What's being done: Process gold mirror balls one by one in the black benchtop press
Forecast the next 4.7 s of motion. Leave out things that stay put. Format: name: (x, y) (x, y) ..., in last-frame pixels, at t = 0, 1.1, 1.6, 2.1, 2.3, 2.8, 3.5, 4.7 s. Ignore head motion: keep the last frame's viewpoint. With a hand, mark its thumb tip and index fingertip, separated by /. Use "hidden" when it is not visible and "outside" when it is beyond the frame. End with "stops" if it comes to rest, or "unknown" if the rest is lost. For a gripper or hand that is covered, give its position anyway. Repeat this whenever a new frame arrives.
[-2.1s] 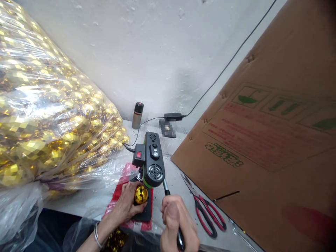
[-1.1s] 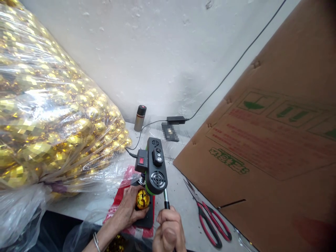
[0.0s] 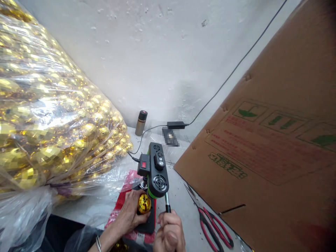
press lever with black grip: (168, 208) hidden hidden (170, 205) (170, 206) (169, 207) (168, 206) (173, 202)
gold mirror ball: (144, 204) (130, 232) hidden hidden hidden hidden hidden hidden
gold mirror ball: hidden hidden hidden hidden hidden hidden (125, 185) (142, 201)
left hand: (145, 213)/(146, 195) (129, 240)/(128, 209) (91, 178)/(97, 177) (93, 176)/(99, 171) (93, 177)/(95, 172) (97, 179)/(103, 177) (126, 191)/(129, 178) (144, 212)/(145, 194)

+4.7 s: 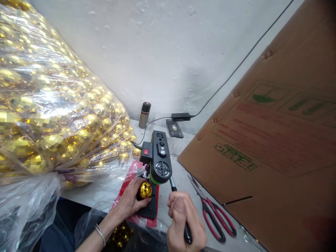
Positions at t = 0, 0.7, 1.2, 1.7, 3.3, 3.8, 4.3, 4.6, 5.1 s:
press lever with black grip: (174, 189) (171, 196) (170, 195) (170, 195) hidden hidden (173, 190) (174, 186) (174, 189)
gold mirror ball: (145, 190) (147, 193) (147, 193) (147, 193) (138, 215) hidden hidden hidden hidden
gold mirror ball: hidden hidden hidden hidden hidden (126, 158) (127, 170) (138, 187) (145, 193)
left hand: (147, 199)/(148, 183) (148, 202)/(150, 186) (148, 203)/(150, 188) (148, 203)/(149, 188) (135, 210)/(133, 189) (125, 154)/(125, 153) (128, 165)/(127, 160) (140, 187)/(138, 177) (146, 201)/(147, 184)
right hand: (175, 198)/(167, 214) (173, 211)/(160, 223) (173, 212)/(162, 226) (172, 213)/(159, 224) unknown

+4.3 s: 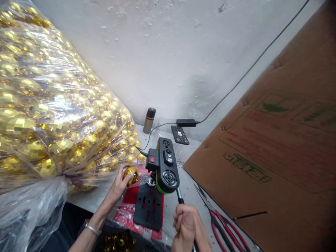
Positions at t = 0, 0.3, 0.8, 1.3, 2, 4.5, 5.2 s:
gold mirror ball: (131, 176) (142, 194) (150, 202) (151, 202) (152, 201) hidden hidden
gold mirror ball: hidden hidden hidden hidden hidden (130, 168) (147, 195)
left hand: (133, 171)/(132, 165) (145, 195)/(143, 184) (150, 210)/(152, 192) (152, 211)/(154, 195) (153, 211)/(153, 197) (133, 172)/(134, 162) (151, 201)/(147, 186)
right hand: (188, 209)/(174, 230) (188, 203)/(179, 225) (185, 210)/(175, 228) (185, 217)/(172, 238) (183, 227)/(167, 236) unknown

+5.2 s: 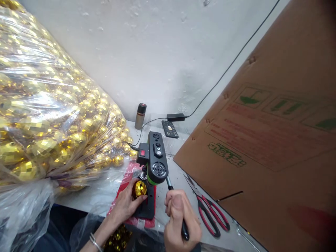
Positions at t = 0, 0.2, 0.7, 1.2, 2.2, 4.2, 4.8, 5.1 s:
press lever with black grip: (171, 188) (171, 189) (170, 191) (167, 195) (166, 196) (168, 190) (172, 186) (172, 187)
gold mirror ball: (140, 189) (142, 189) (144, 193) (144, 194) (145, 193) hidden hidden hidden
left hand: (144, 194)/(140, 180) (143, 197)/(142, 181) (145, 201)/(147, 187) stops
right hand: (175, 196)/(166, 214) (174, 198)/(166, 216) (173, 202)/(165, 222) (171, 214)/(158, 223) (168, 215)/(156, 220) (172, 200)/(163, 217) (175, 193)/(166, 208) (173, 195)/(165, 210)

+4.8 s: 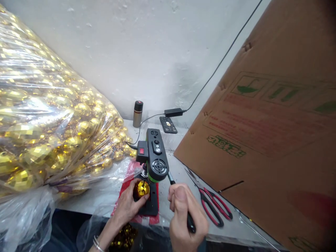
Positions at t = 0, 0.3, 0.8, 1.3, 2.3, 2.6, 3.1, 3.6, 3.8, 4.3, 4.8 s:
press lever with black grip: (173, 183) (173, 184) (173, 185) (170, 191) (169, 193) (169, 192) (169, 193) (171, 190) (173, 185) (170, 189) (170, 189)
gold mirror ball: (143, 189) (146, 193) (147, 190) (148, 191) (147, 190) (147, 191) (147, 190) (147, 190) (141, 208) hidden hidden
left hand: (145, 193)/(141, 181) (146, 201)/(144, 184) (150, 194)/(149, 183) (150, 194)/(149, 184) (150, 195)/(149, 185) (150, 194)/(149, 183) (149, 194)/(148, 184) (149, 195)/(148, 183) (144, 216)/(140, 193) (119, 157)/(121, 153) (128, 165)/(127, 165)
right hand: (176, 190)/(168, 206) (175, 192)/(167, 208) (174, 195)/(167, 211) (175, 203)/(165, 221) (174, 208)/(161, 220) (174, 208)/(161, 218) (172, 212)/(160, 219) (174, 202)/(163, 214) (178, 194)/(167, 208) (172, 199)/(164, 218) (172, 202)/(164, 218)

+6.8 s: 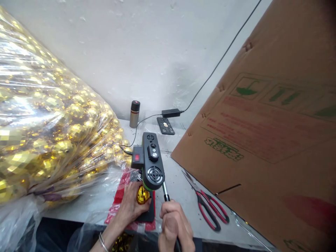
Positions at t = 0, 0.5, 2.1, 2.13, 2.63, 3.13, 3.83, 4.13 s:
press lever with black grip: (167, 198) (166, 200) (161, 200) (163, 200) (168, 196) (167, 197) (170, 191) (170, 193)
gold mirror ball: (143, 194) (143, 195) (144, 194) (144, 194) (127, 234) hidden hidden hidden
gold mirror ball: hidden hidden hidden hidden hidden hidden (134, 191) (140, 195)
left hand: (146, 199)/(146, 187) (146, 199)/(145, 188) (147, 198)/(145, 187) (147, 199)/(145, 187) (123, 191)/(128, 184) unknown
right hand: (170, 213)/(159, 231) (171, 220)/(158, 231) (162, 222)/(152, 227) (164, 219)/(154, 227) (171, 207)/(162, 227) (169, 211)/(160, 229) (175, 196)/(168, 219) (173, 201)/(165, 221)

